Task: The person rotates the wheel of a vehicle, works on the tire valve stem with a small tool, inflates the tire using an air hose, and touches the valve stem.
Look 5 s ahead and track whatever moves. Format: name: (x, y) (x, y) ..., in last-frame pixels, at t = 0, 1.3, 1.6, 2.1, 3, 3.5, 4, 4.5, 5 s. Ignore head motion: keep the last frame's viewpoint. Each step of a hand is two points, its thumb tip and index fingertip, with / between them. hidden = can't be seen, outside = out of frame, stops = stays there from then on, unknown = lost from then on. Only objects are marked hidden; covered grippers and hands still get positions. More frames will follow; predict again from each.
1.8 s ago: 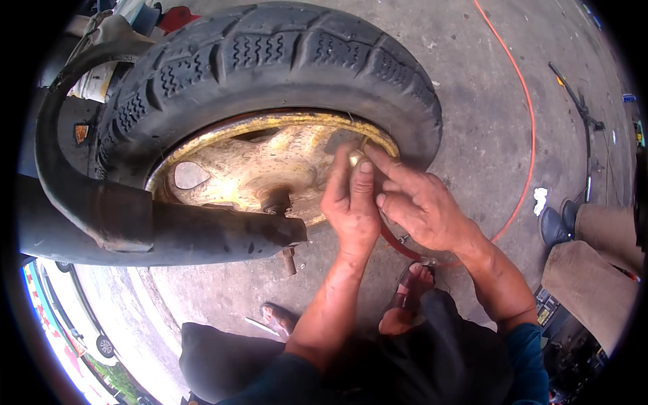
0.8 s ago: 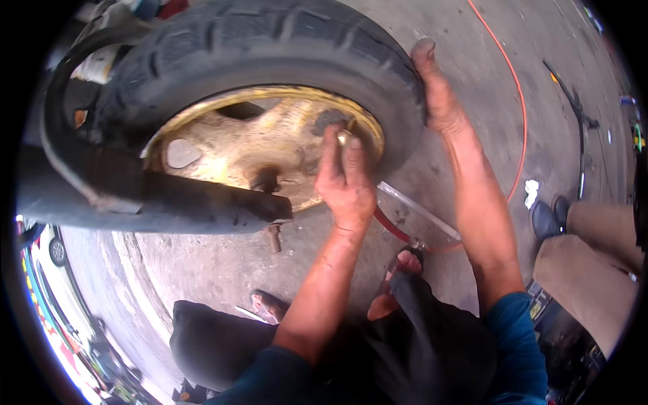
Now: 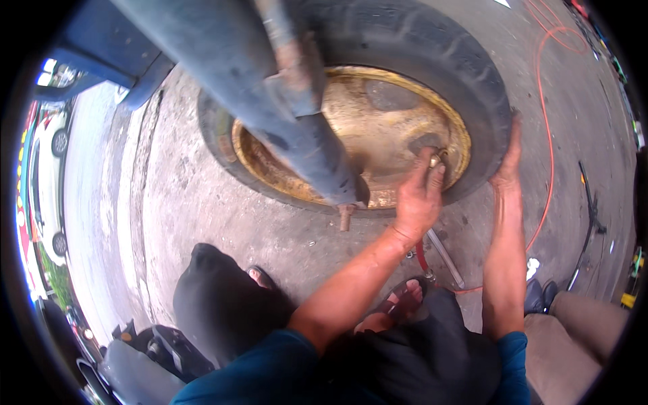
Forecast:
red air hose with brass chuck: (421, 257) (418, 262) (422, 262) (422, 252) (426, 242) (430, 255) (423, 262) stops
left hand: (444, 168)/(430, 147) (451, 164)/(442, 147) (451, 166)/(440, 147) (437, 164)/(426, 148) (420, 166)/(413, 158) (439, 168)/(426, 151) (448, 167)/(438, 149) (455, 165)/(442, 149) (453, 165)/(441, 148)

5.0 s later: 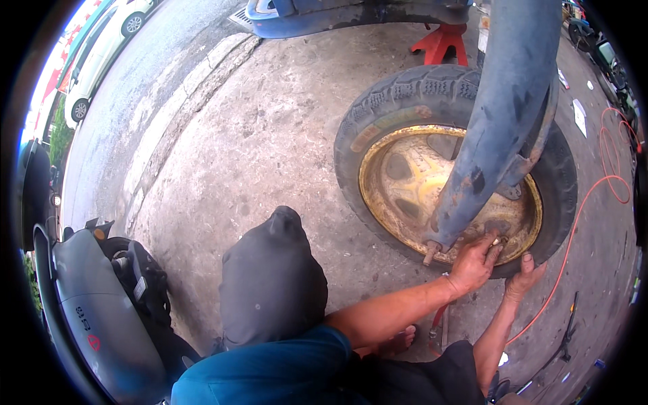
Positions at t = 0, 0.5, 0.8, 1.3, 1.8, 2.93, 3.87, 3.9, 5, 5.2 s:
red air hose with brass chuck: (438, 316) (440, 316) (440, 316) (440, 316) (439, 316) (440, 317) (440, 317) (440, 317) (427, 336) (419, 306)
left hand: (499, 246)/(495, 230) (499, 247)/(497, 231) (499, 246)/(497, 231) (499, 246)/(495, 230) (499, 246)/(495, 230) (499, 245)/(496, 229) (500, 245)/(496, 229) (500, 245)/(496, 229) (460, 276)/(458, 263) (435, 280)/(436, 276)
right hand: (529, 254)/(541, 236) (530, 254)/(540, 237) (530, 255)/(540, 236) (529, 254)/(538, 236) (529, 254)/(540, 237) (527, 253)/(542, 234) (529, 254)/(540, 234) (529, 254)/(540, 234) (488, 298)/(499, 288) (418, 312)/(421, 306)

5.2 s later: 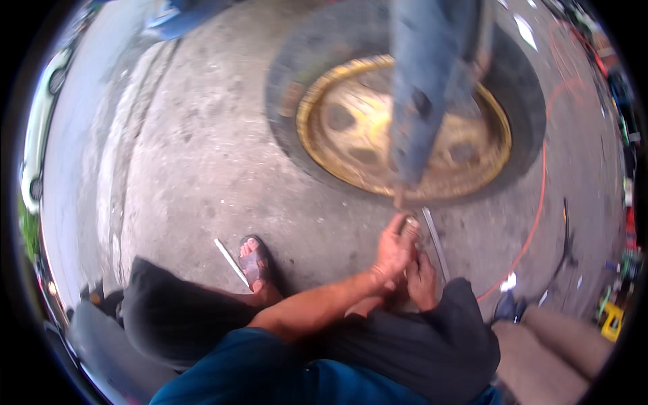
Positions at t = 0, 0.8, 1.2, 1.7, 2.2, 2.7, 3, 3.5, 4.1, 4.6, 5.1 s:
red air hose with brass chuck: (408, 253) (409, 259) (455, 259) (454, 248) (451, 244) (449, 240) stops
left hand: (416, 223)/(416, 219) (354, 223)/(354, 218) (328, 214)/(329, 210) (325, 221)/(325, 217) (343, 240)/(365, 228) (374, 245)/(386, 245) (440, 209)/(452, 192) (450, 206)/(452, 170) (437, 208)/(455, 177) (410, 206)/(419, 175) (438, 198)/(457, 170)
right hand: (409, 258)/(411, 251) (396, 260)/(405, 250) (450, 244)/(456, 241) (451, 238)/(457, 235) (449, 237)/(456, 234) (446, 237)/(453, 234) stops

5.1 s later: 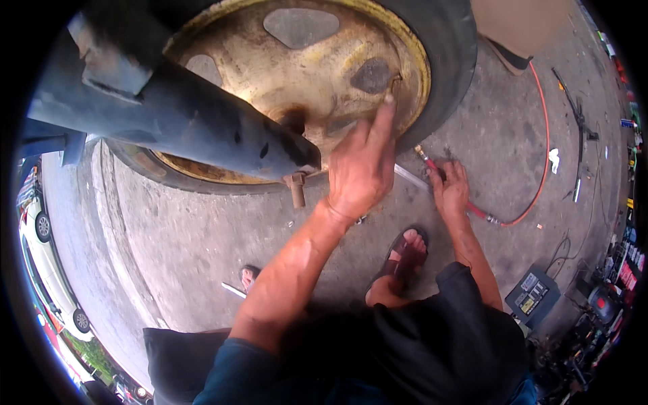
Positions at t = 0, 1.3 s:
red air hose with brass chuck: (437, 171) (514, 230)
left hand: (384, 142)/(384, 98) (350, 205)/(350, 201)
right hand: (435, 170)/(439, 165) (483, 224)/(492, 211)

